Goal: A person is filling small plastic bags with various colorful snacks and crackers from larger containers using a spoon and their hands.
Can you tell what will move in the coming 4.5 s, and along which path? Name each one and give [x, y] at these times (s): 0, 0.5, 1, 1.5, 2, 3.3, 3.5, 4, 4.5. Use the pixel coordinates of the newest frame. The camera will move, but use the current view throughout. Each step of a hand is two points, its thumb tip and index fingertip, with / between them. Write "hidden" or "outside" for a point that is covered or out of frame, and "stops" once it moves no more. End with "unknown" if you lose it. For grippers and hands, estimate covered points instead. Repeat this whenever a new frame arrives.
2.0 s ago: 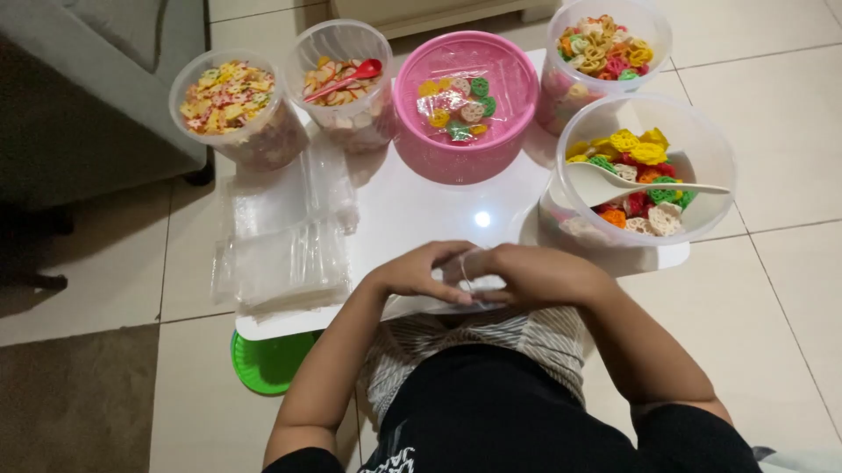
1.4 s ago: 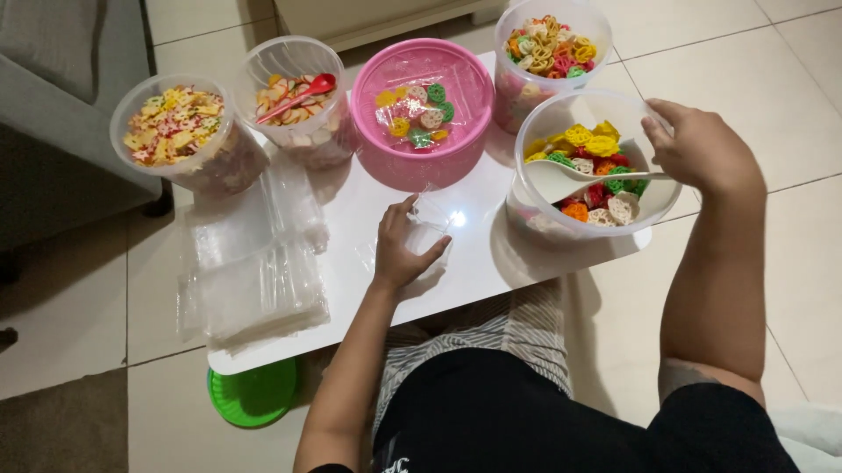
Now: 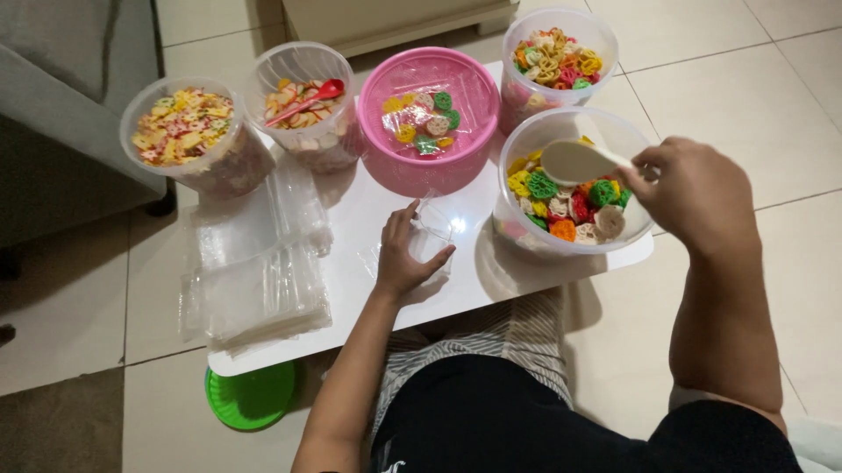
large white plastic spoon: [588, 162] [599, 135] [574, 149] [557, 173] [511, 164] [561, 198] [562, 193] [567, 159] [474, 192]
yellow round cracker: hidden hidden [528, 154] [520, 174] [477, 173] [410, 251] stops
green round cracker: hidden hidden hidden hidden hidden [525, 196] [524, 193] [528, 160] [428, 228]
right hand: [616, 170]/[633, 176] [624, 143]/[631, 133] [599, 165]/[603, 162] [585, 177]/[591, 180] [542, 169]/[550, 170] [585, 198]/[595, 202] [586, 191]/[597, 196] [603, 168]/[611, 166] [507, 201]/[508, 198]

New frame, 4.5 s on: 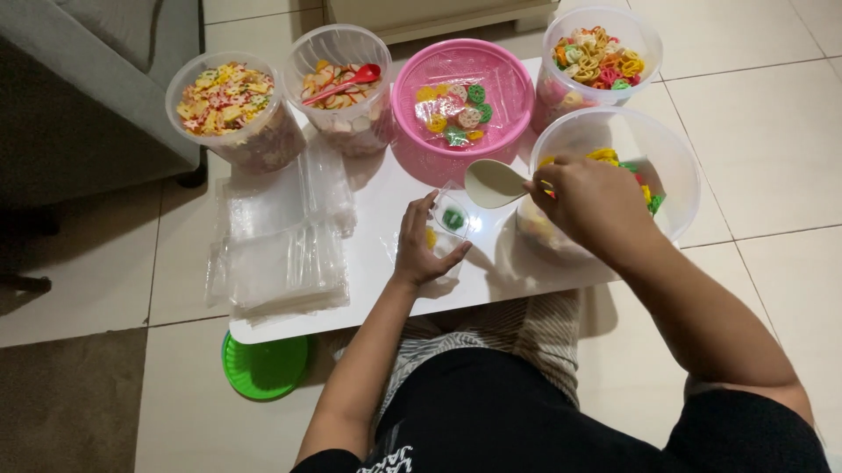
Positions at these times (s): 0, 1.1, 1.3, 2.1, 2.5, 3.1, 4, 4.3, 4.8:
large white plastic spoon: [505, 184] [589, 194] [588, 200] [517, 164] [605, 153] [585, 179] [556, 156] [514, 177] [638, 162]
green round cracker: [453, 218] [447, 233] stops
red round cracker: hidden [558, 200] [554, 205] [467, 229] [431, 239] [433, 239] [431, 240] [430, 243] hidden
yellow round cracker: hidden hidden hidden hidden hidden hidden [520, 169] [439, 230] [431, 240]
right hand: [537, 196]/[538, 193] [615, 196]/[634, 215] [612, 198]/[630, 211] [551, 181]/[562, 172] [630, 164]/[641, 169] [613, 184]/[630, 202] [585, 168]/[596, 177] [543, 178]/[563, 196] [662, 172]/[683, 173]

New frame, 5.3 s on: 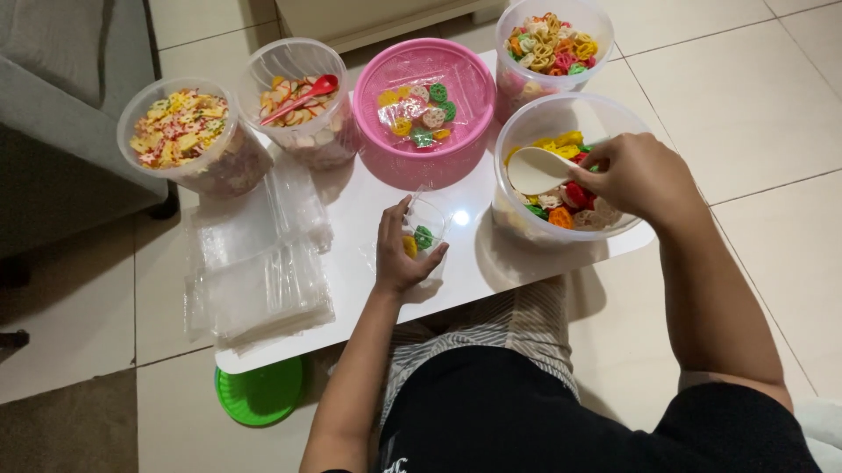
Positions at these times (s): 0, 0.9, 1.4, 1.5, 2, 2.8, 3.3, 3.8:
small clear plastic bag: [421, 235] [423, 235] [420, 237] [419, 235] [417, 235] [372, 212] [390, 206] [374, 218]
large white plastic spoon: [547, 169] [547, 172] [538, 143] [519, 149] [522, 128] [561, 168] stops
green round cracker: [422, 238] [424, 238] [422, 238] [421, 238] [421, 242] [385, 218] [391, 202] [374, 213]
yellow round cracker: [409, 246] [410, 246] [408, 246] [407, 246] [405, 248] [375, 233] [399, 222] [389, 228]
white round cracker: hidden [520, 188] [507, 158] [488, 166] [417, 236] [368, 216] [379, 210] [364, 227]
left hand: [446, 244]/[409, 199] [446, 245]/[410, 198] [445, 246]/[407, 200] [445, 247]/[407, 200] [442, 246]/[405, 201] [407, 211]/[343, 190] [386, 218]/[370, 205] [396, 241]/[383, 221]
right hand: [569, 173]/[584, 183] [571, 174]/[586, 191] [576, 150]/[589, 162] [548, 157]/[563, 163] [550, 144]/[564, 142] [442, 279]/[433, 241] [407, 238]/[397, 222] [403, 258]/[400, 235]

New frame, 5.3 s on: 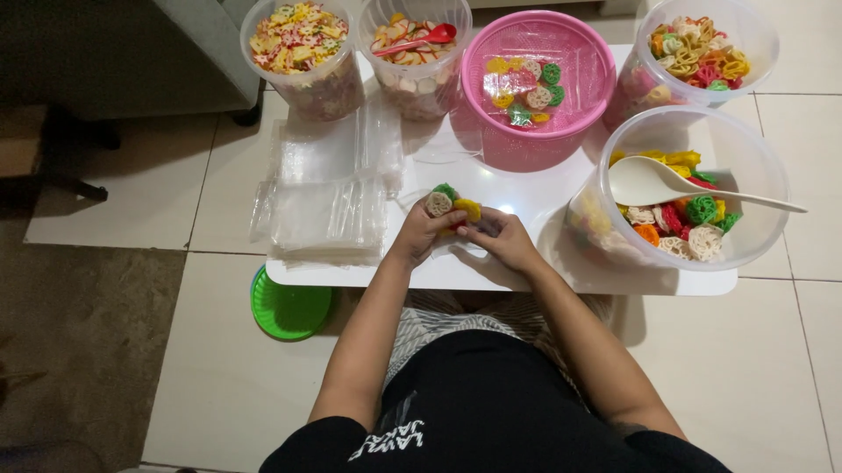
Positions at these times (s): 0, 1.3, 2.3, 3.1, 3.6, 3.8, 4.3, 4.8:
small clear plastic bag: [450, 188] [471, 194] [467, 196] [473, 199] [476, 198] [477, 199] [471, 193] [466, 199]
green round cracker: [446, 193] [464, 198] [459, 199] [464, 203] [464, 203] [466, 206] [460, 203] [457, 205]
yellow round cracker: [467, 210] [480, 227] [473, 233] [482, 237] [481, 239] [483, 240] [484, 238] [478, 241]
white round cracker: [438, 204] [449, 204] [445, 200] [454, 212] [453, 210] [456, 212] [451, 210] [448, 213]
left hand: [468, 213]/[462, 198] [471, 195]/[466, 200] [451, 192]/[458, 183] [458, 198]/[464, 190] [450, 189]/[469, 181] [457, 191]/[472, 189] [454, 202]/[457, 196] [452, 191]/[459, 196]
right hand: [455, 235]/[456, 211] [478, 207]/[466, 212] [473, 221]/[470, 213] [470, 223]/[473, 210] [468, 222]/[469, 216] [473, 221]/[473, 210] stops

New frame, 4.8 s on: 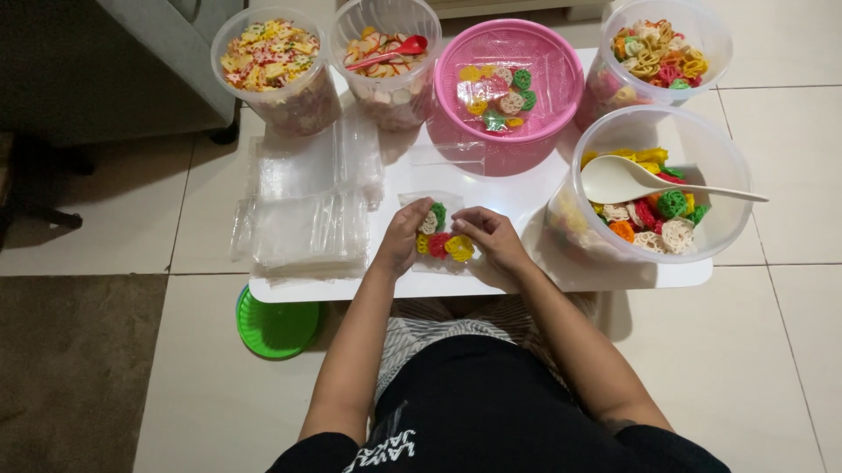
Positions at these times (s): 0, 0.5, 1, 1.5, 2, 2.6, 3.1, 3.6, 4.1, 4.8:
small clear plastic bag: [445, 208] [447, 209] [432, 202] [436, 192] [437, 190] [444, 184] [445, 191] [453, 194] [460, 195] [467, 199]
yellow round cracker: [422, 243] [429, 245] [429, 241] [431, 231] [433, 230] [429, 217] [426, 228] [421, 220] [423, 221] [427, 223]
green round cracker: [437, 214] [441, 209] [433, 204] [439, 200] [440, 198] [444, 188] [451, 200] [456, 207] [459, 208] [466, 219]
red round cracker: [439, 244] [445, 242] [443, 235] [446, 227] [448, 224] [444, 214] [442, 226] [437, 229] [439, 230] [442, 235]
yellow round cracker: [459, 248] [466, 244] [462, 235] [466, 229] [469, 220] [463, 215] [462, 229] [455, 234] [458, 232] [461, 241]
white round cracker: [428, 222] [429, 218] [423, 216] [431, 209] [431, 209] [433, 194] [435, 204] [431, 207] [432, 207] [440, 211]
left hand: [430, 200]/[438, 205] [453, 209]/[456, 214] [449, 213]/[445, 206] [436, 216]/[440, 205] [443, 215]/[437, 201] [427, 196]/[435, 186] [442, 204]/[432, 208] [446, 216]/[436, 208] [452, 211]/[445, 209] [454, 216]/[450, 212]
right hand: [454, 225]/[453, 217] [460, 219]/[455, 211] [456, 224]/[455, 211] [461, 218]/[461, 206] [460, 221]/[461, 204] [463, 212]/[455, 203] [456, 226]/[458, 209] [446, 232]/[451, 211] [459, 215]/[458, 213] [477, 208]/[466, 204]

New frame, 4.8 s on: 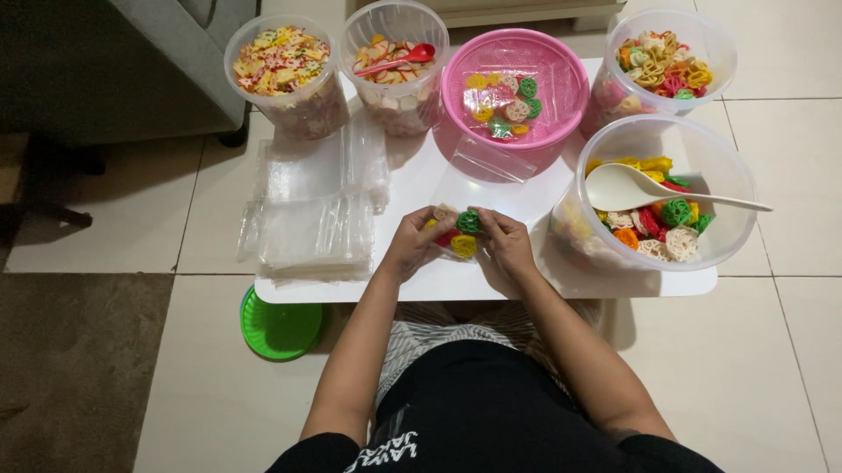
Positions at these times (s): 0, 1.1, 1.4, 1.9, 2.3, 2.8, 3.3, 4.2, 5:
small clear plastic bag: [471, 202] [438, 198] [437, 195] [442, 182] [441, 182] [434, 188] [458, 190] [456, 194] [436, 186]
green round cracker: [470, 222] [449, 212] [448, 208] [457, 194] [456, 196] [450, 200] [465, 211] [457, 210] [448, 199]
red round cracker: [446, 238] [433, 233] [434, 230] [442, 219] [442, 218] [444, 226] [445, 234] [443, 233] [437, 223]
yellow round cracker: [464, 244] [454, 235] [453, 231] [460, 218] [462, 219] [455, 220] [466, 234] [463, 236] [458, 222]
white round cracker: [445, 214] [423, 214] [421, 211] [430, 198] [428, 200] [423, 207] [438, 209] [432, 212] [423, 203]
left hand: [458, 219]/[455, 215] [431, 220]/[422, 214] [425, 220]/[420, 212] [441, 204]/[441, 199] [447, 215]/[443, 202] [447, 212]/[444, 190] [459, 220]/[452, 210] [455, 216]/[448, 208] [431, 197]/[437, 189]
right hand: [482, 212]/[470, 208] [459, 224]/[455, 217] [459, 223]/[456, 216] [467, 216]/[463, 208] [462, 218]/[463, 207] [464, 220]/[461, 208] [475, 208]/[469, 203] [469, 216]/[469, 209] [464, 220]/[462, 207]

